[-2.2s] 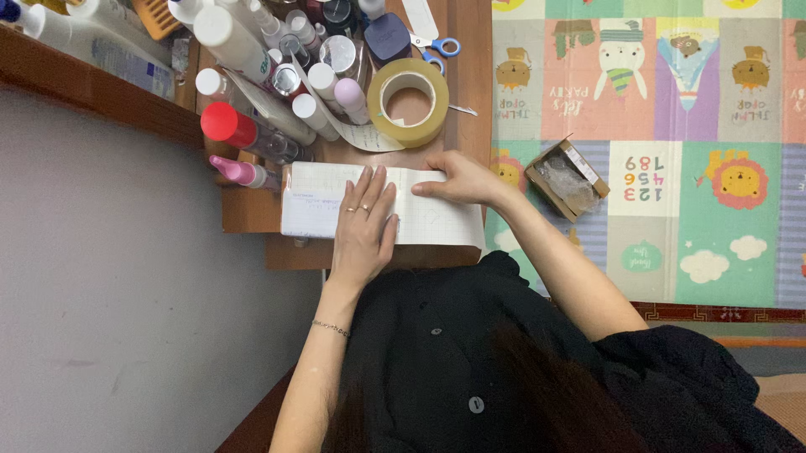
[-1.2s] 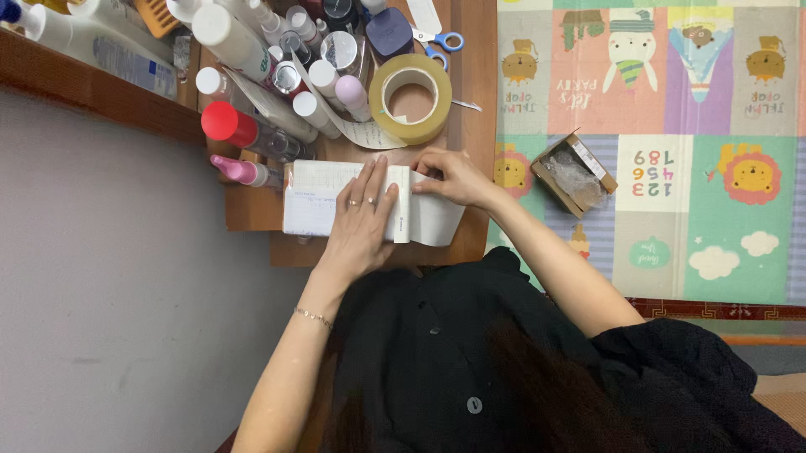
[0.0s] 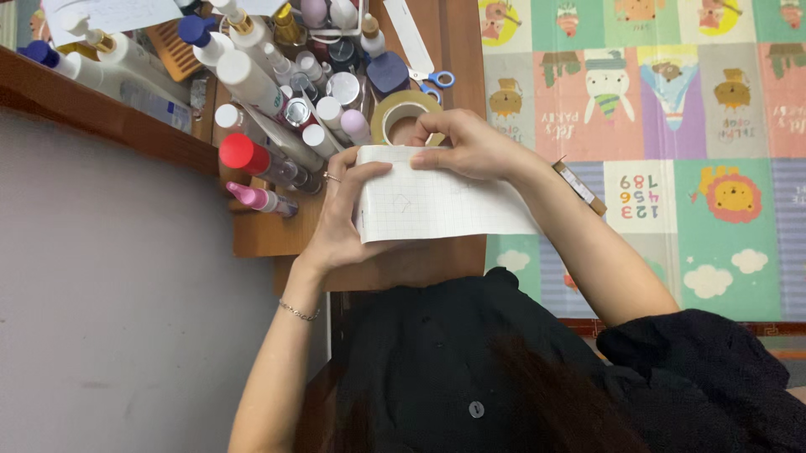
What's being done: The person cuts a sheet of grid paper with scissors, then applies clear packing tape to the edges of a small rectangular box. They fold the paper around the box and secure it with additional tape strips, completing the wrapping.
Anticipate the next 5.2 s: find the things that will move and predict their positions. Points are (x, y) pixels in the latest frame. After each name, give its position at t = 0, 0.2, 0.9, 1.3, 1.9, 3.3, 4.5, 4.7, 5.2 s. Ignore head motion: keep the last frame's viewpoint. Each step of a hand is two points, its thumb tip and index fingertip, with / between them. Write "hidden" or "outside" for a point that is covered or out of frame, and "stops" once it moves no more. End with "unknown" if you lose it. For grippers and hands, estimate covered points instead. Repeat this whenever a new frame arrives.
small box wrapped in white grid paper: (405, 199) (383, 202) (342, 216) (339, 215) (337, 205) (372, 196) (365, 195) stops
piece of white grid paper: (485, 201) (454, 198) (396, 214) (392, 212) (419, 197) (449, 191) stops
blue-handled scissors: (428, 82) (428, 82) (428, 82) (428, 82) (428, 82) (428, 82) (427, 71) (428, 71) (489, 177)
left hand: (408, 239)/(384, 167) (393, 239)/(359, 168) (353, 281)/(327, 181) (348, 247)/(327, 174) (376, 215)/(334, 160) (388, 207)/(375, 149) (390, 210)/(376, 148) (389, 206)/(373, 145) (384, 204)/(363, 143)
right hand: (416, 164)/(421, 152) (388, 165)/(396, 152) (365, 182)/(372, 163) (363, 184)/(371, 165) (381, 172)/(405, 154) (405, 161)/(419, 161) (430, 83)/(435, 70) (436, 87)/(444, 65) (482, 201)/(476, 173)

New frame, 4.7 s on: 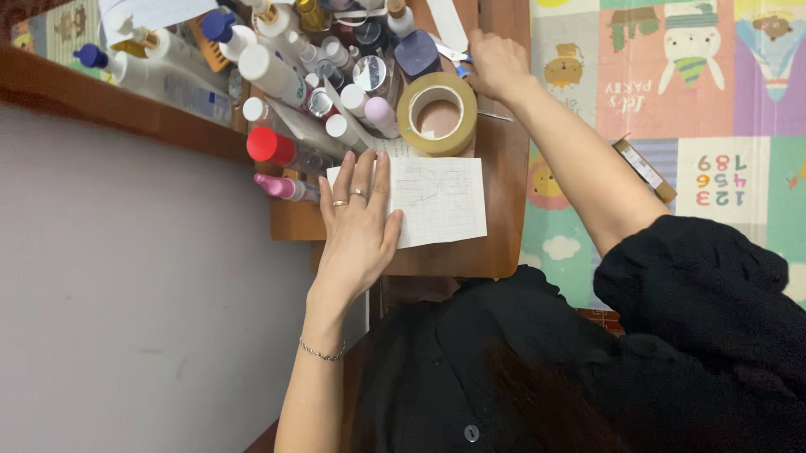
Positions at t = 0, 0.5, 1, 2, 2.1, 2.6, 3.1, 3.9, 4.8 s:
blue-handled scissors: (458, 60) (501, 185) (430, 298) (422, 269) (422, 269) (423, 265) (420, 268) (418, 257) (418, 242)
right hand: (471, 75)/(479, 50) (498, 209)/(496, 177) (438, 320)/(416, 307) (423, 285)/(406, 278) (423, 285)/(407, 278) (425, 282)/(408, 274) (418, 281)/(406, 278) (411, 273)/(404, 271) (410, 255)/(405, 252)

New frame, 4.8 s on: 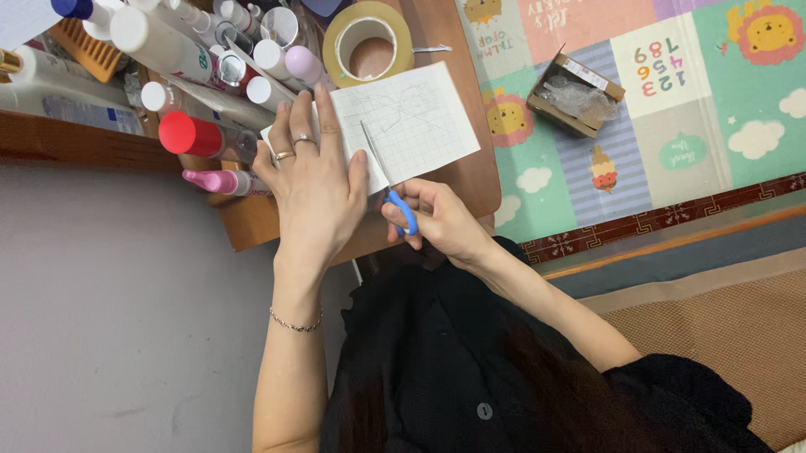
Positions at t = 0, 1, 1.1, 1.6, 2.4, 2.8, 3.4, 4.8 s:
blue-handled scissors: (390, 191) (390, 186) (391, 186) (393, 179) (401, 174) (410, 185) (400, 168) (393, 153)
right hand: (386, 208)/(381, 208) (384, 202)/(386, 206) (382, 202)/(384, 206) (386, 193)/(389, 204) (404, 165)/(398, 199) (417, 197)/(401, 209) (395, 183)/(399, 189) (381, 169)/(387, 174)

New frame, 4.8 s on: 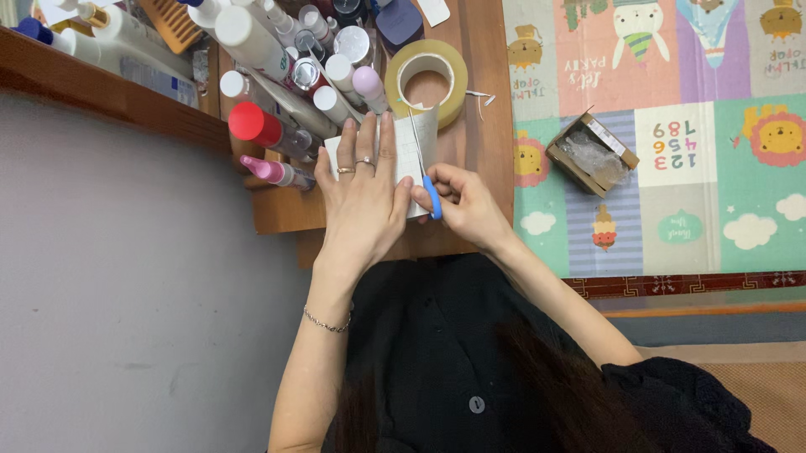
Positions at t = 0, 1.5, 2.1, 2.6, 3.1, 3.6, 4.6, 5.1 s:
piece of white grid paper: (426, 136) hidden (435, 137) (453, 73) (433, 64) (436, 56) (412, 65) (417, 64)
blue-handled scissors: (426, 179) (423, 175) (425, 178) (493, 128) (439, 16) (432, 16) stops
left hand: (407, 182)/(382, 116) (429, 78)/(416, 78) (428, 45)/(425, 114) (379, 32)/(413, 62) (358, 43)/(389, 51) (356, 35)/(390, 46) (352, 23)/(359, 19) (410, 221)/(370, 138)
right hand: (414, 191)/(417, 196) (416, 191)/(418, 196) (416, 194)/(420, 198) (481, 140)/(493, 125) (457, 19)/(454, 6) outside (398, 162)/(403, 172) (410, 164)/(407, 176)

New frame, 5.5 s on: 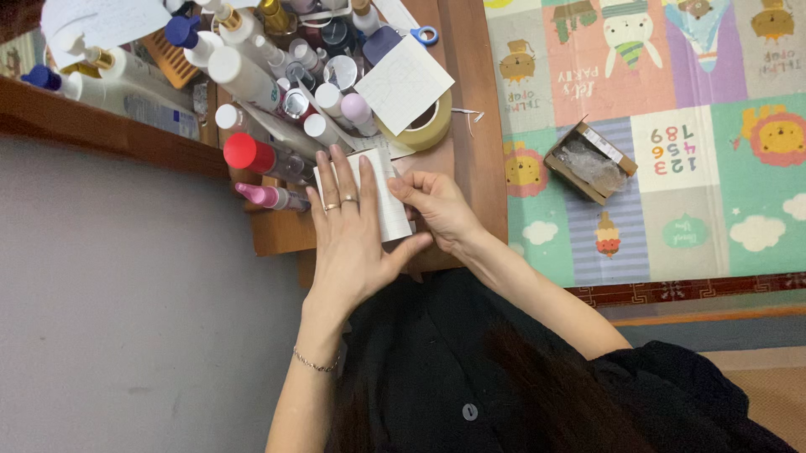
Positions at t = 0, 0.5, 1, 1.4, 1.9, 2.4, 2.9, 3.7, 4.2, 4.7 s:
piece of white grid paper: (404, 84) (404, 84) (404, 84) (408, 88) (433, 13) (421, 11) (421, 11) hidden hidden hidden
roll of clear packing tape: (414, 116) (414, 116) (414, 116) (414, 116) (414, 116) (413, 106) (415, 109) (468, 195) (466, 193) (454, 193)
left hand: (418, 236)/(355, 156) (395, 211)/(367, 147) (401, 220)/(390, 164) (400, 218)/(394, 165) (401, 219)/(394, 166) (399, 221)/(390, 169) (396, 221)/(386, 172) (391, 216)/(386, 192) (390, 220)/(390, 192) (394, 224)/(400, 175)
right hand: (393, 182)/(394, 195) (394, 191)/(398, 170) (436, 114)/(465, 84) (445, 82)/(449, 72) (463, 25)/(467, 19) (410, 156)/(413, 130) (419, 141)/(424, 116) (487, 212)/(481, 195) (486, 197)/(474, 187) (469, 192)/(461, 189)

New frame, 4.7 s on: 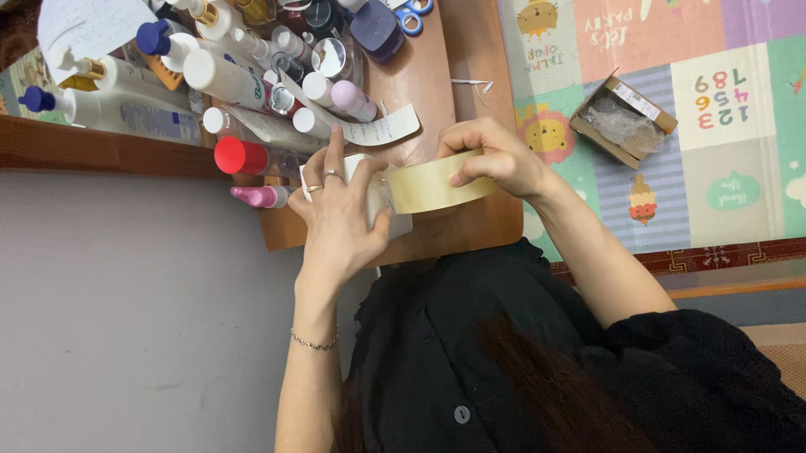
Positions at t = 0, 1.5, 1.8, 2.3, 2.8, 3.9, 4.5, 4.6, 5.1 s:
roll of clear packing tape: (442, 182) (435, 187) (434, 186) (431, 189) (431, 188) (440, 195) (437, 196) stops
left hand: (382, 218)/(384, 167) (380, 213)/(369, 176) (379, 217)/(372, 173) (371, 217)/(372, 167) (373, 199)/(370, 164) (377, 199)/(378, 171) (382, 201)/(386, 188) (381, 199)/(381, 188) (386, 206)/(381, 187)
right hand: (458, 181)/(452, 176) (436, 185)/(436, 177) (427, 181)/(427, 175) (422, 186)/(424, 178) (420, 187)/(421, 177) (411, 194)/(438, 183) (414, 196)/(444, 185) (413, 196)/(442, 183) (423, 200)/(440, 179)

